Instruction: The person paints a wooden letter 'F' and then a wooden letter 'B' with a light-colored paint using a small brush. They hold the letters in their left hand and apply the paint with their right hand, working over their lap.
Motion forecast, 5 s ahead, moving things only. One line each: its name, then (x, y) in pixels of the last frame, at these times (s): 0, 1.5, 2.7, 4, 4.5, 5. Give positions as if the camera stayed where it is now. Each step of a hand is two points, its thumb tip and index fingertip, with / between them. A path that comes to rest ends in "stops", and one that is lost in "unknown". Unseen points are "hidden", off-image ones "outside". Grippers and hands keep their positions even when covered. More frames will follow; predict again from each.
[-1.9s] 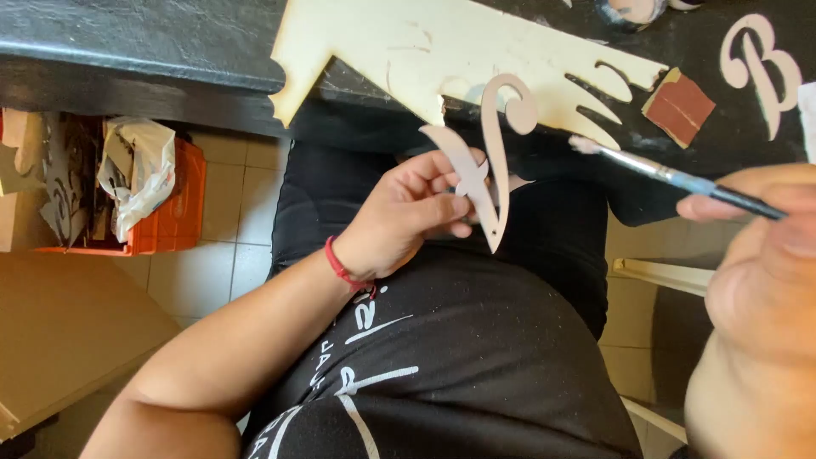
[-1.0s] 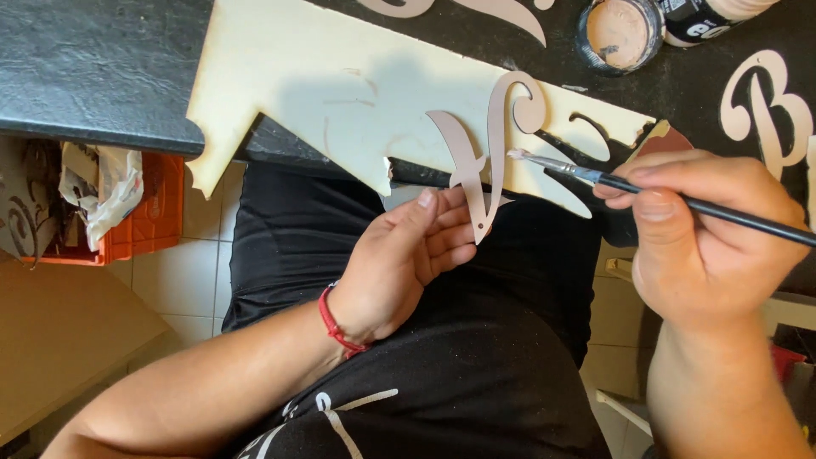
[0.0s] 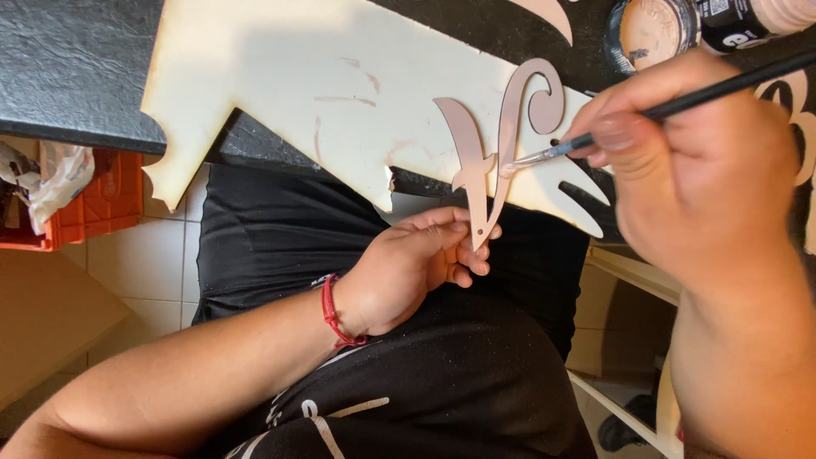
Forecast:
left hand: (462, 232)/(492, 232) (470, 235)/(491, 255) (469, 238)/(488, 260) (467, 241)/(484, 261) stops
right hand: (607, 97)/(592, 114) (600, 169)/(598, 149) (585, 222)/(591, 200) (608, 61)/(584, 73) (685, 144)/(676, 122) (627, 159)/(622, 146)

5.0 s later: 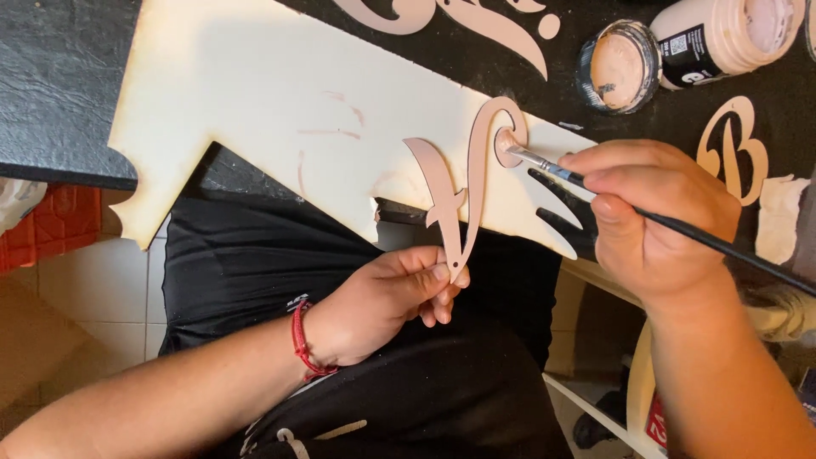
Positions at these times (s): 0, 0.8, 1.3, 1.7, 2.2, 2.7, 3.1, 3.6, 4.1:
left hand: (447, 268)/(465, 288) (443, 263)/(460, 284) (428, 276)/(441, 296) (427, 281)/(440, 301) stops
right hand: (601, 196)/(595, 180) (581, 197)/(570, 210) (703, 228)/(690, 203) (579, 206)/(575, 202) (608, 183)/(594, 173) (603, 148)/(588, 148) (614, 159)/(595, 161) (600, 179)/(584, 180) (610, 145)/(602, 148)

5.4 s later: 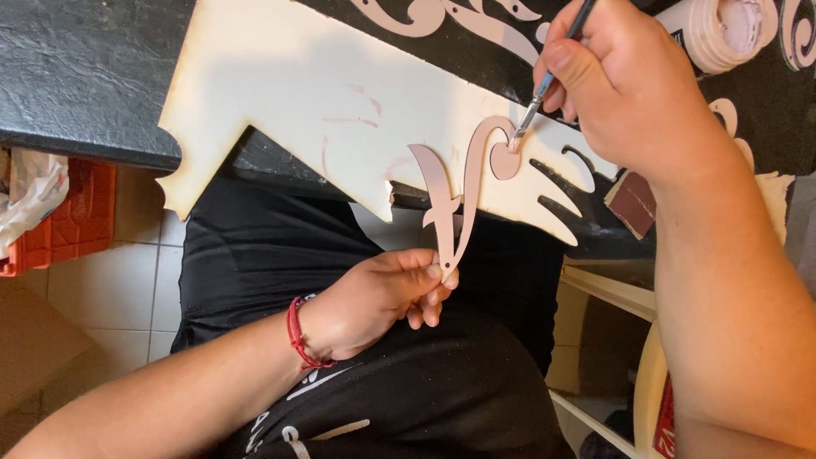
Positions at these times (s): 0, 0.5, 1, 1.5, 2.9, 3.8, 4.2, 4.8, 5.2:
right hand: (560, 40)/(553, 52) (537, 31)/(528, 51) (572, 209)/(596, 208) (546, 194)/(560, 206) (582, 91)/(582, 92) (545, 96)/(537, 99) (590, 103)/(591, 84) (591, 104)/(589, 93) (593, 106)/(598, 97)

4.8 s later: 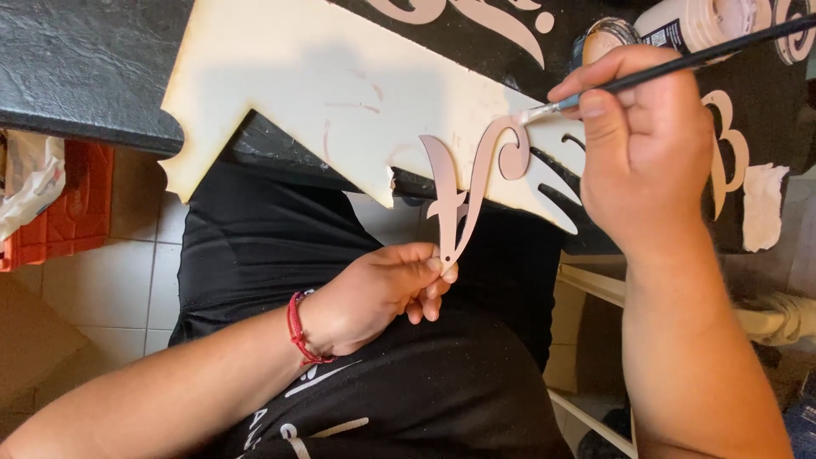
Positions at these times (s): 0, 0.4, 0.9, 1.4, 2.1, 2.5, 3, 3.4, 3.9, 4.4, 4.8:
left hand: (440, 264)/(447, 284) (439, 266)/(450, 283) (441, 264)/(451, 282) (440, 262)/(449, 281) (441, 266)/(451, 285) (441, 264)/(451, 284) (444, 265)/(454, 285) (439, 260)/(437, 293) (432, 271)/(433, 296) (389, 289)/(409, 279) (386, 343)/(408, 315)
right hand: (593, 88)/(592, 77) (597, 87)/(602, 79) (543, 122)/(536, 113) (560, 131)/(544, 121) (564, 162)/(557, 147) (548, 267)/(537, 255) (536, 280)/(526, 267) (622, 328)/(629, 301) (703, 392)/(709, 355) (805, 443)/(736, 360) outside/(792, 404)

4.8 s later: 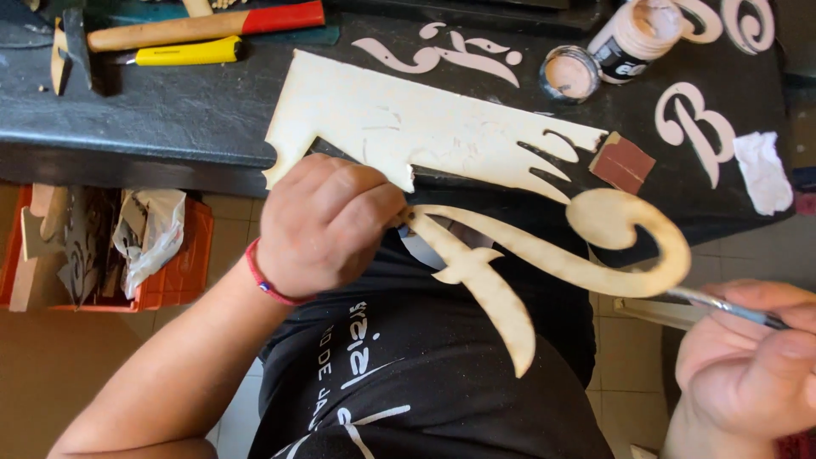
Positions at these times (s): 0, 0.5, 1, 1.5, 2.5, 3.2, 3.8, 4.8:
left hand: (382, 203)/(397, 196) (444, 201)/(444, 229) (731, 191)/(737, 200) (784, 149)/(809, 147) outside (586, 249)/(537, 263) (620, 255)/(572, 263) (580, 280)/(532, 283)
right hand: (800, 348)/(788, 311) (794, 346)/(785, 329) outside outside outside outside (728, 201)/(769, 201) outside

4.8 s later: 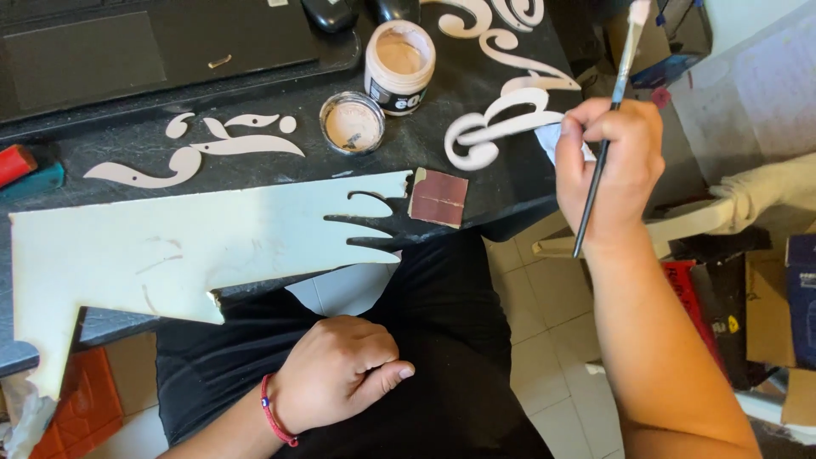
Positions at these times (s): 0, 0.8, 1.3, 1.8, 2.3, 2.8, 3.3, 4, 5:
left hand: (410, 367)/(376, 376) (375, 283)/(389, 281) (324, 365)/(370, 328) outside/(253, 457) (285, 422)/(319, 329) (263, 363)/(262, 343) (196, 339)/(229, 318) (204, 332)/(242, 351) (204, 398)/(242, 418)
right hand: (581, 119)/(593, 137) (548, 281)/(604, 302) (472, 278)/(557, 297) (471, 333)/(532, 329) (369, 329)/(408, 347) (515, 28)/(484, 31) (430, 20)/(435, 19) outside (297, 435)/(334, 387)

